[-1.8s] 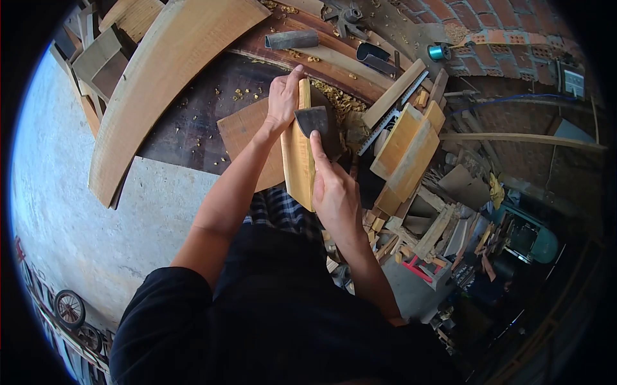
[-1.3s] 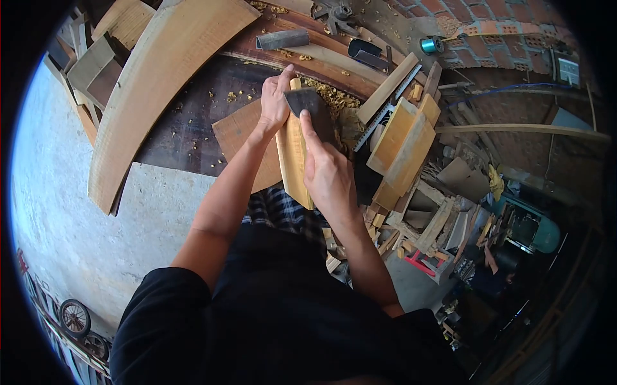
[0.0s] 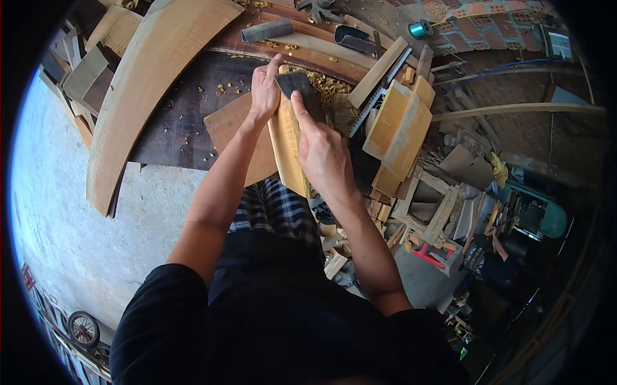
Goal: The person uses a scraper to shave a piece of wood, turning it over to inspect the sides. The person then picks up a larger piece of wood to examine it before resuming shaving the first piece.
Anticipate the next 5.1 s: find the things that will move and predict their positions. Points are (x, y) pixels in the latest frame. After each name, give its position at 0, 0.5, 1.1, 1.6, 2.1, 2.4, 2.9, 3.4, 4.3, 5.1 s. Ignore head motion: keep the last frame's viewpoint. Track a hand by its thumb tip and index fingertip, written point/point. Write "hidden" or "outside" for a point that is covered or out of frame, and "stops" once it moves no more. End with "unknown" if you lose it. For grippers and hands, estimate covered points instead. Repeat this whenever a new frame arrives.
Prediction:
wide-bladed scraper with wooden handle: (294, 90) (295, 105) (300, 111) (295, 82) (319, 112) (311, 131) (303, 157) (297, 128) (293, 120) (296, 124)
left hand: (276, 55)/(290, 68) (281, 57)/(287, 78) (282, 60)/(290, 81) (282, 59)/(297, 78) (276, 55)/(283, 81) (271, 57)/(275, 75) (277, 46)/(280, 72) (269, 44)/(279, 69) (267, 44)/(283, 69) (269, 47)/(283, 76)
right hand: (308, 137)/(301, 98) (309, 152)/(300, 111) (313, 150)/(306, 113) (307, 127)/(302, 88) (309, 149)/(325, 115) (299, 172)/(316, 137) (312, 198)/(306, 165) (311, 171)/(303, 135) (308, 168)/(297, 126) (309, 165)/(299, 127)

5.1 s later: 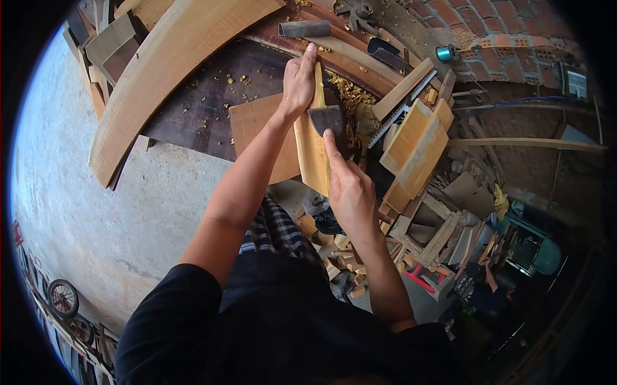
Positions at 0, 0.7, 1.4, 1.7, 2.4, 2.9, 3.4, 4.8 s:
wide-bladed scraper with wooden handle: (327, 124) (323, 111) (325, 111) (330, 101) (333, 156) (335, 185) (332, 163) (337, 167)
left hand: (310, 44)/(317, 75) (305, 49)/(310, 79) (306, 50)/(313, 79) (309, 54)/(311, 82) (310, 54)/(315, 81) (310, 54)/(312, 80) (311, 54)/(311, 78) (302, 47)/(302, 70)
right hand: (332, 168)/(330, 127) (333, 159)/(327, 121) (336, 159)/(333, 120) (342, 144)/(335, 107) (340, 196)/(337, 163) (338, 227)/(338, 193) (338, 208)/(335, 174) (341, 208)/(340, 177)

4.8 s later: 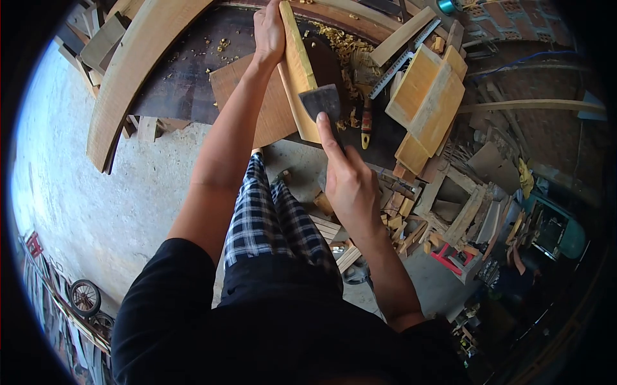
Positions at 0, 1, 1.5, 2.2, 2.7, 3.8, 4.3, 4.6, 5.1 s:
wide-bladed scraper with wooden handle: (321, 106) (318, 101) (321, 108) (321, 112) (324, 123) (322, 109) (326, 134) (329, 149) (322, 114)
right hand: (335, 160)/(324, 115) (337, 157)/(321, 111) (335, 164)/(323, 117) (334, 167)/(323, 117) (339, 180)/(325, 132) (340, 165)/(326, 119) (338, 187)/(327, 143) (339, 198)/(329, 158) (338, 169)/(326, 126)

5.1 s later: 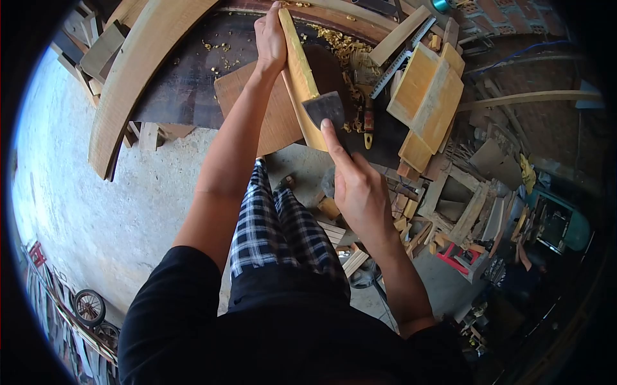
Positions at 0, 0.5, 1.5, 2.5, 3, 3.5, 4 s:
wide-bladed scraper with wooden handle: (325, 113) (330, 120) (328, 97) (342, 152) (337, 142) (340, 153) (331, 126)
left hand: (268, 4)/(282, 23) (278, 5)/(287, 28) (281, 4)/(291, 31) (278, 5)/(290, 26) (279, 5)/(290, 26) (277, 7)/(291, 25) (275, 8)/(286, 27)
right hand: (343, 168)/(330, 124) (349, 173)/(334, 130) (346, 143)/(329, 100) (357, 205)/(342, 163) (347, 191)/(338, 153) (349, 201)/(342, 163) (343, 177)/(334, 133)

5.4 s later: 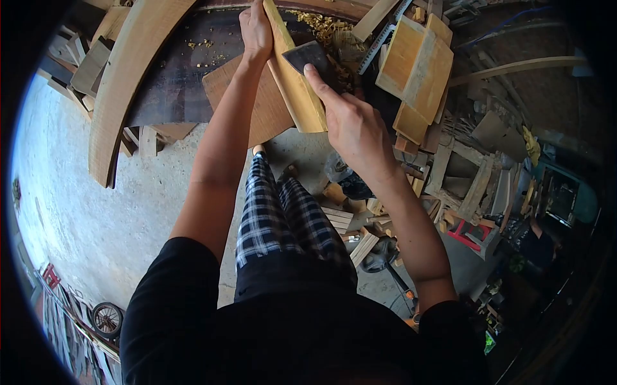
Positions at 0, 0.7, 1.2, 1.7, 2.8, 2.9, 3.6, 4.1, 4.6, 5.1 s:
yellow wooden board: (291, 77) (291, 70) (292, 70) (289, 69) (292, 75) (295, 74) (296, 75) (295, 72) (297, 64) (323, 93)
wide-bladed scraper with wooden handle: (306, 62) (325, 126) (327, 130) (316, 96) (308, 66) (322, 104) (282, 24) (297, 4) (380, 61) (447, 75)
left hand: outside/(265, 19) outside/(263, 19) outside/(262, 21) outside/(267, 23) outside/(277, 22) outside/(276, 24) outside/(281, 21) outside/(277, 21) (215, 18)/(240, 26) (226, 38)/(242, 47)
right hand: (335, 113)/(315, 71) (343, 173)/(328, 132) (346, 176)/(328, 136) (339, 145)/(318, 100) (335, 113)/(311, 71) (346, 147)/(323, 106) (311, 66)/(287, 26) (312, 24)/(302, 12) (389, 76)/(378, 57) (418, 108)/(455, 67)

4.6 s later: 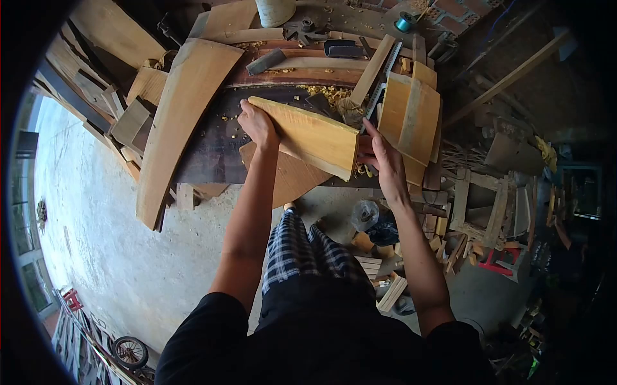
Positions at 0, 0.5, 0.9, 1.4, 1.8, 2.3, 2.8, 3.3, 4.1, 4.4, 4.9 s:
yellow wooden board: (308, 137) (324, 162) (301, 171) (288, 167) (287, 155) (288, 167) (298, 167) (303, 170) (303, 174) (306, 173) (310, 170)
wide-bladed scraper with wooden handle: (366, 127) (405, 132) (385, 145) (322, 110) (308, 126) (322, 108) (327, 106) (300, 115) (289, 120) (286, 106) (286, 110)
left hand: (242, 100)/(262, 105) (255, 126)/(267, 129) (228, 154)/(234, 146) (286, 199)/(276, 174) (265, 183)/(249, 155) (274, 130)/(272, 113) (294, 133)/(278, 108) (301, 131)/(280, 100) (300, 124)/(288, 107) (302, 126)/(282, 110) (304, 122)/(291, 109)
right hand: (372, 138)/(366, 122) (388, 161)/(411, 123) (368, 165)/(377, 131) (307, 122)/(327, 106) (297, 162)/(306, 129) (324, 137)/(326, 121) (335, 135)/(336, 112) (314, 145)/(311, 115) (303, 146)/(299, 121) (300, 128)/(296, 107) (304, 129)/(298, 108)

